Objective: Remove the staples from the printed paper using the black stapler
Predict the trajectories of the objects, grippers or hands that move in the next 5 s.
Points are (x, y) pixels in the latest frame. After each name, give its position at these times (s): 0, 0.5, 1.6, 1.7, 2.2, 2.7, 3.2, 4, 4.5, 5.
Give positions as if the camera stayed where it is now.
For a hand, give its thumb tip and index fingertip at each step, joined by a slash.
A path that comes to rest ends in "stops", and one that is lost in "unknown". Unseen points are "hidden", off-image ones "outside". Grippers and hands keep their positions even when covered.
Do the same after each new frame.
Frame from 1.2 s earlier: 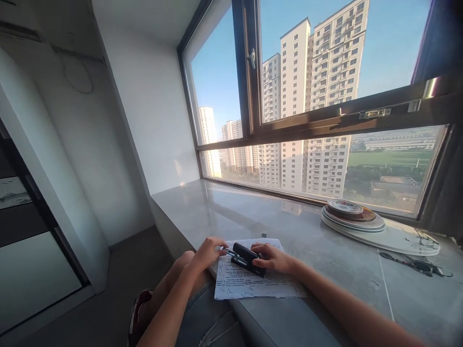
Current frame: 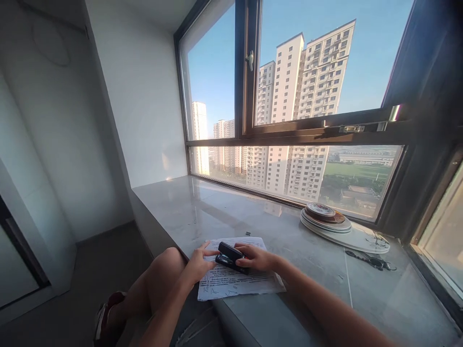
black stapler: (231, 257) (234, 262) (234, 262) (234, 262) (264, 235) (267, 247) (261, 251) (256, 247) stops
printed paper sheets: (237, 269) (237, 269) (237, 269) (237, 269) (218, 263) (221, 264) (219, 264) stops
left hand: (215, 264)/(220, 254) (196, 259)/(205, 255) (196, 260)/(198, 260) (204, 265)/(202, 263) (193, 267)/(199, 266) (197, 273)/(198, 265) (198, 275)/(197, 271) stops
right hand: (237, 264)/(233, 263) (254, 239)/(258, 243) (223, 234)/(222, 228) (227, 226)/(224, 233) (262, 240)/(262, 235) (268, 254)/(266, 249) (249, 254)/(249, 248) (253, 253)/(251, 251) stops

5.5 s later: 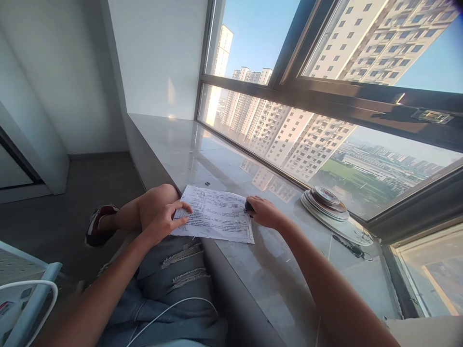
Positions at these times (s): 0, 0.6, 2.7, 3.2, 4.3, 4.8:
black stapler: (251, 207) (256, 207) (229, 209) (220, 204) (231, 208) (231, 208)
printed paper sheets: (215, 214) (215, 214) (225, 215) stops
small strip of staples: hidden hidden hidden hidden (217, 204) (228, 192)
left hand: (192, 217)/(191, 214) (192, 216)/(191, 214) (199, 186)/(204, 187) (194, 193)/(197, 190) (224, 199)/(221, 200) (208, 183)/(211, 182)
right hand: (249, 211)/(249, 211) (248, 220)/(243, 210) (241, 208)/(230, 213) (229, 216)/(218, 206) (220, 209)/(214, 207) (234, 184)/(232, 186)

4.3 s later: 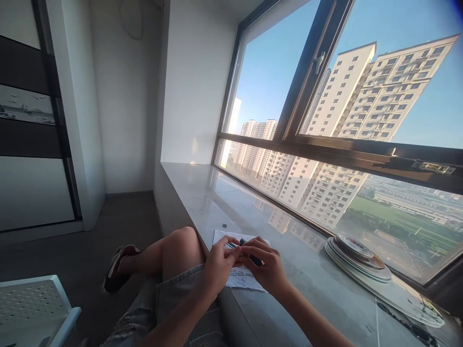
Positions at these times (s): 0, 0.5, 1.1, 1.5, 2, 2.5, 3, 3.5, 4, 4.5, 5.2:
black stapler: (250, 253) (250, 253) (249, 254) (251, 253) (253, 253) (256, 253) (259, 254) (263, 254) (266, 254) (281, 264) (309, 274)
small strip of staples: (224, 226) (224, 225) (226, 232) (228, 241) (231, 243) hidden hidden hidden hidden hidden hidden
small strip of staples: (237, 250) (246, 237) (252, 228) stops
left hand: (244, 245)/(241, 245) (226, 226)/(229, 225) (219, 227)/(219, 225) (229, 241)/(232, 237) (230, 244)/(234, 242) (232, 244)/(235, 244) (231, 244)/(234, 244) (228, 242)/(229, 242) (236, 259)/(240, 237) (212, 235)/(211, 236) (212, 236)/(211, 239)
right hand: (241, 255)/(236, 253) (251, 228)/(249, 230) (247, 253)/(248, 243) (246, 257)/(245, 247) (248, 257)/(246, 250) (247, 258)/(246, 249) (248, 258)/(246, 249) (247, 258)/(247, 248) (246, 256)/(246, 249) (270, 275)/(262, 263) (258, 255)/(250, 249)

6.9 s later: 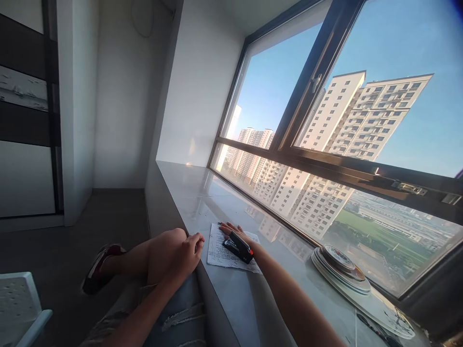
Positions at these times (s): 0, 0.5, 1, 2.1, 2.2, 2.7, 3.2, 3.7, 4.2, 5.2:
black stapler: (238, 248) (238, 248) (238, 248) (283, 260) (288, 262) (282, 261) (277, 258) stops
printed paper sheets: (234, 249) (234, 249) (234, 249) (234, 249) (234, 249) (258, 267) (256, 265) (249, 263) (246, 263) (246, 267)
left hand: (203, 242)/(206, 244) (201, 241)/(205, 243) (209, 253)/(217, 253) stops
right hand: (224, 238)/(219, 228) (214, 243)/(208, 232) (223, 250)/(218, 240) (280, 263)/(280, 259) (287, 268)/(284, 263) (276, 271)/(276, 265) (261, 250)/(264, 258) (265, 246)/(271, 261) (264, 247)/(267, 258) (262, 249)/(265, 251)

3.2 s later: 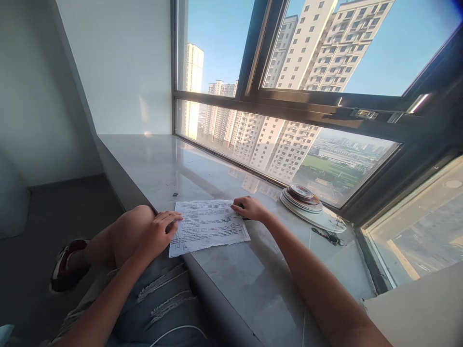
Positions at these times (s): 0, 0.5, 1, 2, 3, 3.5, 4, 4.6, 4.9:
black stapler: (242, 208) (243, 208) (243, 208) (243, 208) (201, 220) stops
printed paper sheets: (208, 226) (207, 224) (205, 224) (204, 228) (199, 231) stops
left hand: (178, 223)/(184, 218) (177, 221)/(184, 220) (177, 223)/(184, 220) (176, 222)/(184, 220) (176, 222)/(183, 217) (175, 222)/(183, 220) (174, 222)/(183, 218) (174, 223)/(180, 214) (173, 220)/(177, 208)
right hand: (231, 204)/(236, 210) (235, 199)/(242, 210) (235, 201)/(238, 209) (233, 202)/(237, 203) (192, 224)/(193, 210) (217, 231)/(211, 220) (222, 218)/(212, 214) (215, 218)/(206, 213) (206, 226)/(205, 223)

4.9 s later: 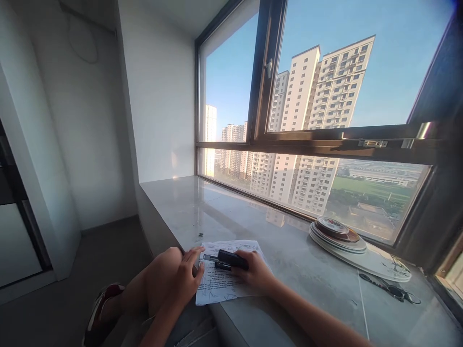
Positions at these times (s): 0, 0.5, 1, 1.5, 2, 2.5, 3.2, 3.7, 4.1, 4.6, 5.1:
black stapler: (231, 262) (220, 269) (228, 261) (234, 255) (232, 255) (232, 255) (232, 255) (232, 255) (233, 257) (227, 262) (229, 261)
small strip of staples: hidden hidden (204, 254) (201, 257) (213, 256) (226, 256) (236, 240) (242, 231) stops
left hand: (203, 262)/(206, 248) (208, 257)/(211, 253) (200, 255)/(204, 252) (202, 255)/(206, 255) (221, 267)/(228, 262) (220, 257)/(221, 255) (199, 241)/(206, 239) (197, 239)/(201, 237) unknown
right hand: (234, 269)/(233, 265) (234, 273)/(218, 267) (237, 268)/(227, 257) (234, 255)/(235, 246) (225, 272)/(217, 272) (233, 260)/(228, 262) (244, 231)/(241, 232) (240, 238)/(238, 245) (234, 259)/(233, 251) (231, 265)/(229, 254) (232, 265)/(228, 253)

